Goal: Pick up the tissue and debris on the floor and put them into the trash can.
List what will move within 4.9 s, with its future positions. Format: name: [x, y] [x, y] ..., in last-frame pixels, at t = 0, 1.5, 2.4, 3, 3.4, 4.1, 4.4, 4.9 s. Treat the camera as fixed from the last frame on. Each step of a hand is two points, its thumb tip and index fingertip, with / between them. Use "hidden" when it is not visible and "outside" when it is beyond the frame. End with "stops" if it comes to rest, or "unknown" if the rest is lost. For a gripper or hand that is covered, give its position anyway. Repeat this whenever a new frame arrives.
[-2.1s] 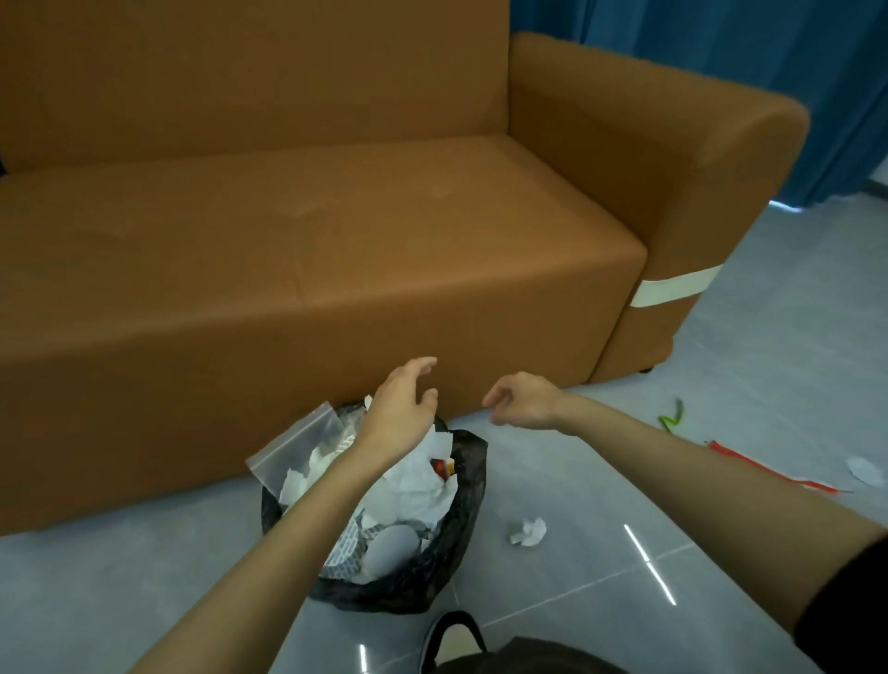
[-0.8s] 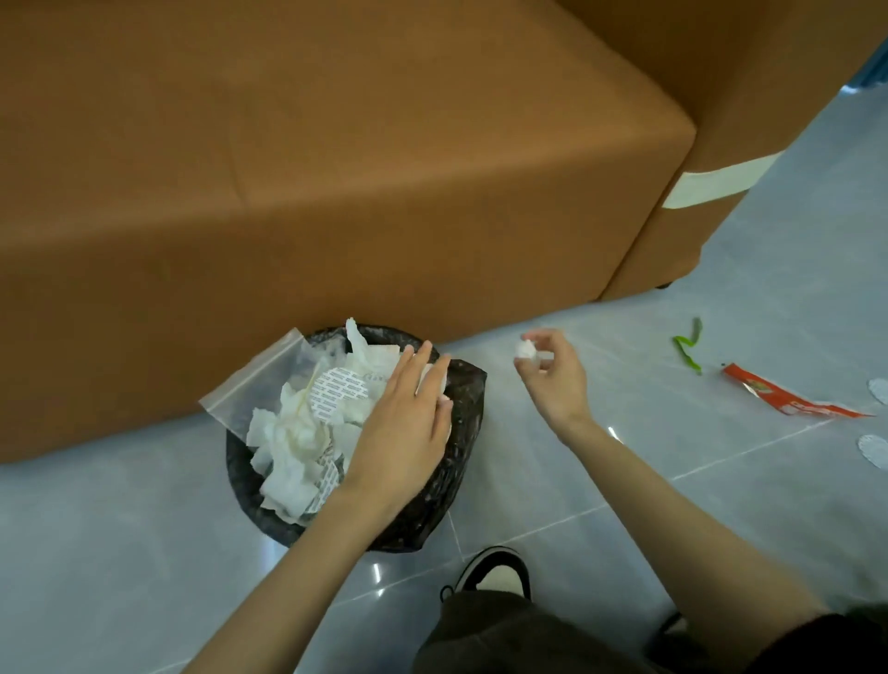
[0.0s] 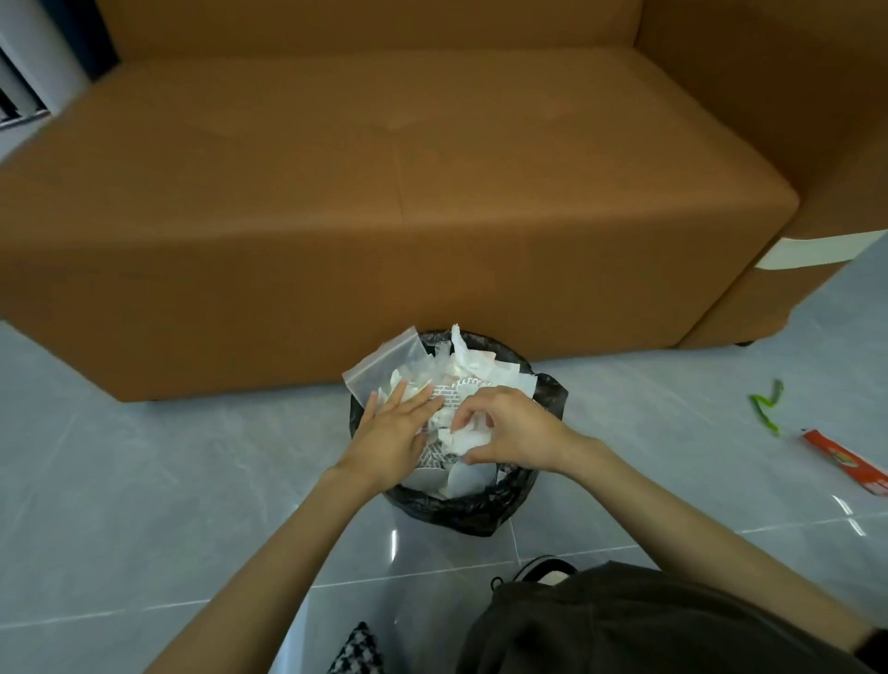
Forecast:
green wrapper strip: [766, 406] [766, 406] [766, 403] [734, 421] [774, 394] [605, 276] [461, 354] [420, 390]
long red-orange snack wrapper: [846, 461] [846, 461] [820, 457] [813, 445] [828, 408] [639, 271] [505, 346] [466, 386]
left hand: [430, 427]/[442, 384] [745, 387]/[759, 368] [742, 422]/[756, 416] [720, 439]/[720, 443] [754, 397]/[755, 396] [586, 255]/[584, 255] [453, 332]/[447, 330] [413, 377]/[389, 342]
right hand: [459, 461]/[452, 428] [839, 448]/[849, 426] [816, 464]/[824, 469] [814, 458]/[816, 464] [827, 419]/[830, 421] [660, 282]/[664, 264] [528, 349]/[531, 330] [477, 394]/[483, 353]

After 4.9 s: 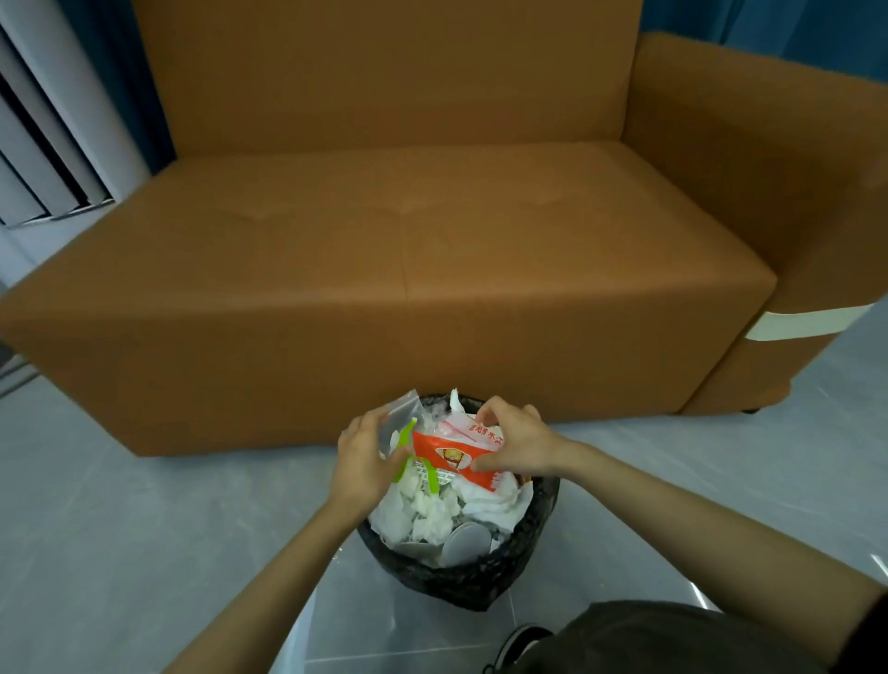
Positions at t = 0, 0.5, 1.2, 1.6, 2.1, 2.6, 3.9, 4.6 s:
long red-orange snack wrapper: [458, 453] [478, 455] [463, 427] [446, 459] [440, 472] [441, 493] [410, 425] [410, 425]
left hand: [409, 443]/[389, 408] [427, 392]/[432, 366] [397, 386]/[405, 364] [384, 397]/[391, 375] [434, 516]/[426, 434] [440, 514]/[431, 452] [486, 457]/[480, 412] [777, 416]/[779, 390]
right hand: [468, 461]/[476, 420] [497, 448]/[495, 431] [478, 450]/[463, 460] [450, 465]/[442, 398] [440, 508]/[437, 440] [433, 519]/[434, 458] [558, 439]/[543, 418] [860, 482]/[841, 455]

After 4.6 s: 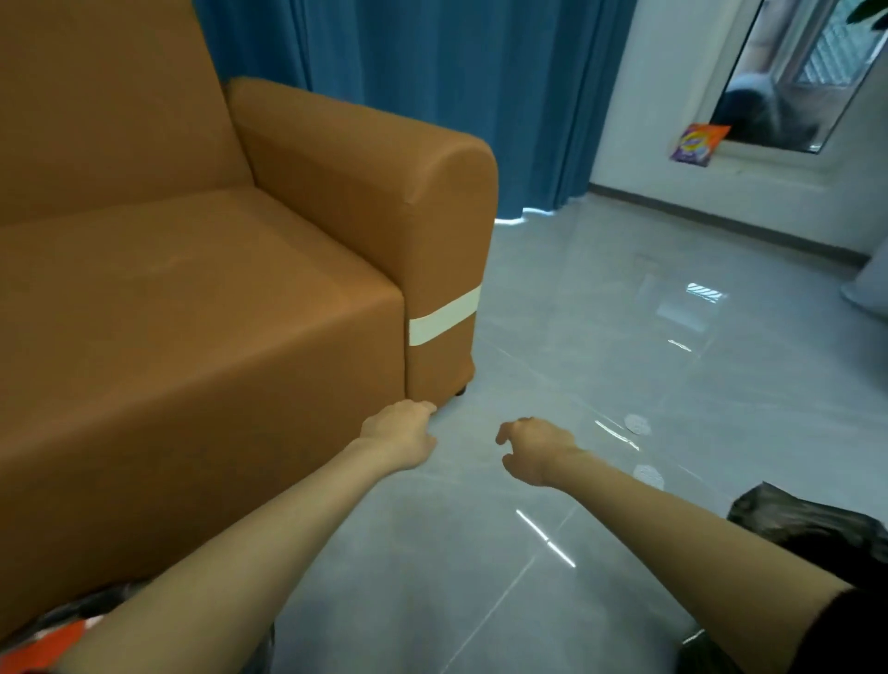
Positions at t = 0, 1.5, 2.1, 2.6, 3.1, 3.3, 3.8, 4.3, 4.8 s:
round printed foil seal: [637, 424] [646, 428] [567, 485] [538, 552] [461, 504] [392, 509] outside outside [494, 612]
round printed foil seal: [648, 477] hidden [529, 511] [496, 514] [428, 474] [350, 486] outside outside [454, 617]
black-lined trash can full of paper: [83, 632] [83, 632] [83, 632] [83, 632] [83, 632] [83, 632] [83, 632] [234, 634] [323, 596]
left hand: [435, 427]/[435, 398] [562, 481]/[571, 459] [527, 513]/[531, 494] [487, 510]/[485, 509] [414, 478]/[420, 478] [334, 484]/[340, 475] outside/[36, 672] outside outside/[168, 670]
right hand: [508, 450]/[497, 430] [639, 453]/[643, 430] [575, 485]/[575, 482] [539, 548]/[545, 539] [473, 497]/[468, 507] [404, 502]/[399, 513] [127, 673]/[142, 651] outside outside

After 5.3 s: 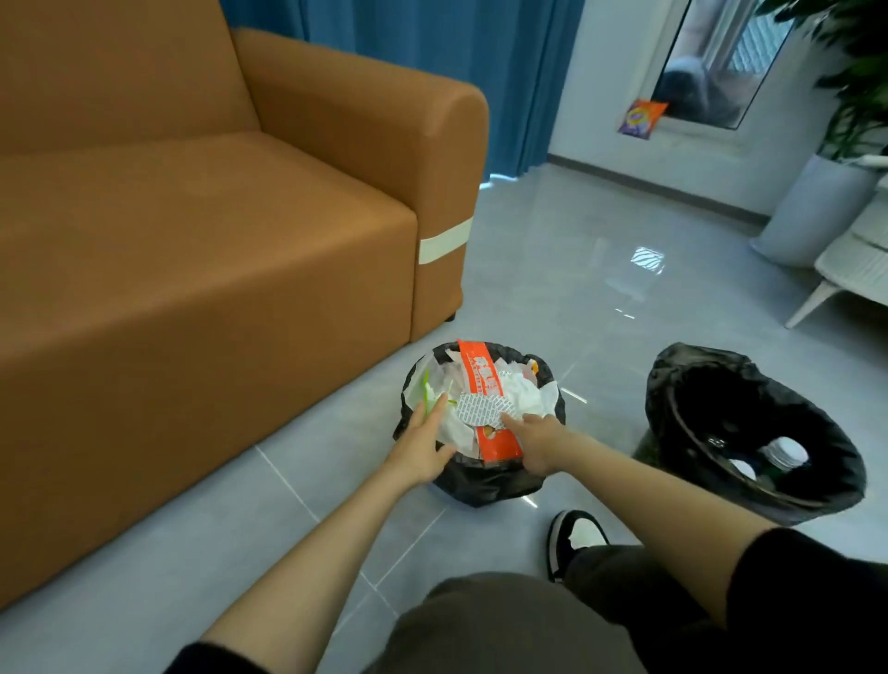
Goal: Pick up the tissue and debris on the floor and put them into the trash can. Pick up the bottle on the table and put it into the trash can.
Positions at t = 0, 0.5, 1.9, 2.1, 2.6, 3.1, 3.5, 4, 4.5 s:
black-lined trash can full of paper: [480, 421] [479, 403] stops
left hand: [456, 445]/[444, 389] [458, 371]/[464, 339] outside outside unknown
right hand: [526, 454]/[503, 409] [535, 365]/[523, 348] unknown

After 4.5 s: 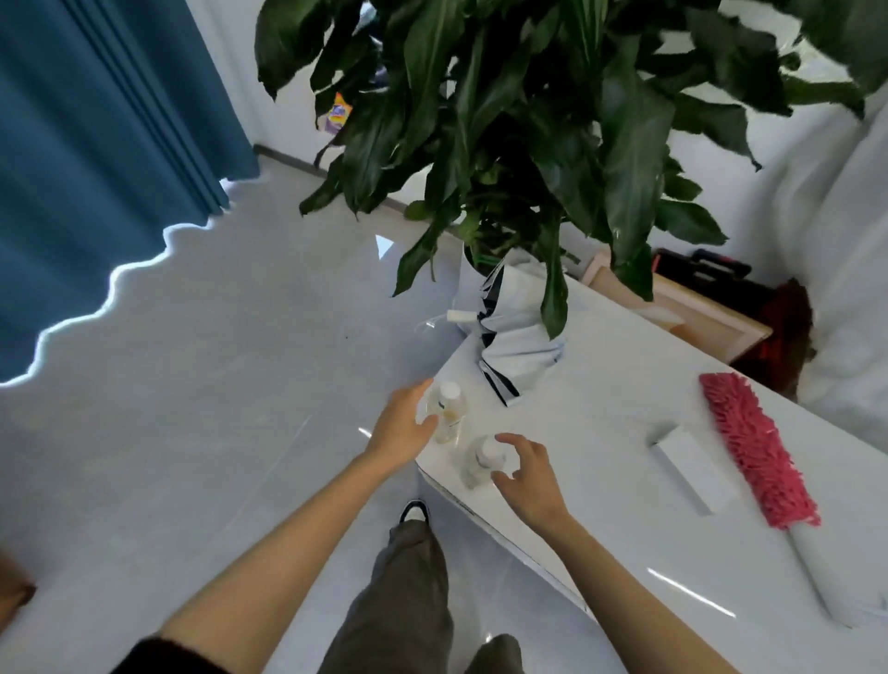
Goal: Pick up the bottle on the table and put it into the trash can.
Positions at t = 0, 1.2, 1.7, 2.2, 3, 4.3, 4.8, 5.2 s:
clear bottle with white cap and pale label: [447, 413] [397, 413] [258, 586] outside outside outside outside outside
clear bottle with green neck band: [483, 460] [469, 456] [385, 534] outside outside outside stops
left hand: [435, 412]/[429, 375] [396, 401]/[381, 379] [228, 656]/[181, 661] outside outside outside outside outside
right hand: [493, 473]/[496, 438] [465, 437]/[471, 423] [399, 560]/[389, 538] outside outside outside outside outside

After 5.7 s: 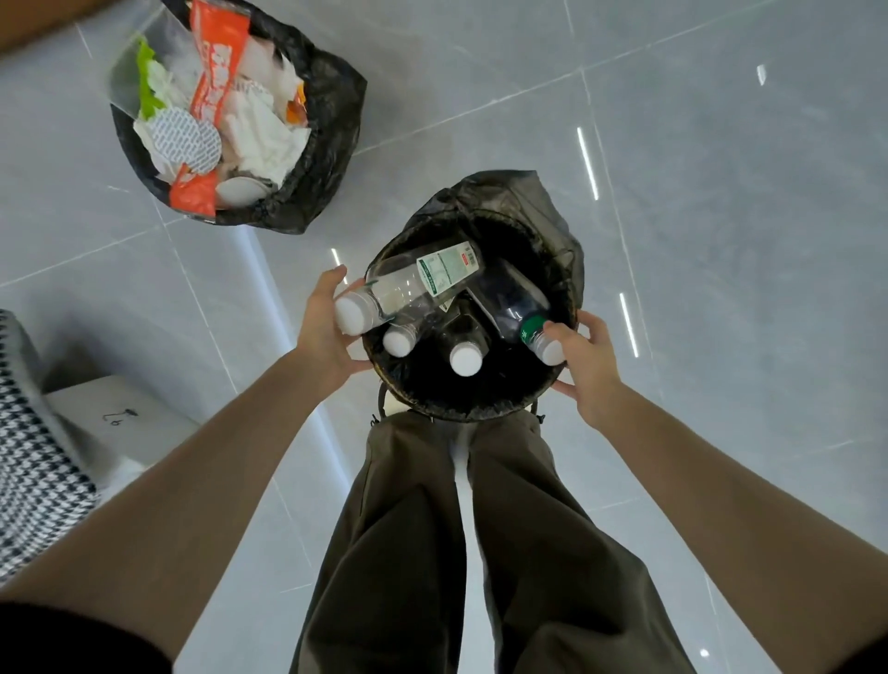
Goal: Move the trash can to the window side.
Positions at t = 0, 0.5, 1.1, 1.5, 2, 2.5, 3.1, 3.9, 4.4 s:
black-lined wire mesh trash can: [472, 303] [491, 310] outside hidden hidden hidden hidden hidden hidden
left hand: [351, 271]/[375, 284] [382, 264]/[392, 280] unknown
right hand: [547, 328]/[567, 313] [584, 353]/[610, 338] unknown

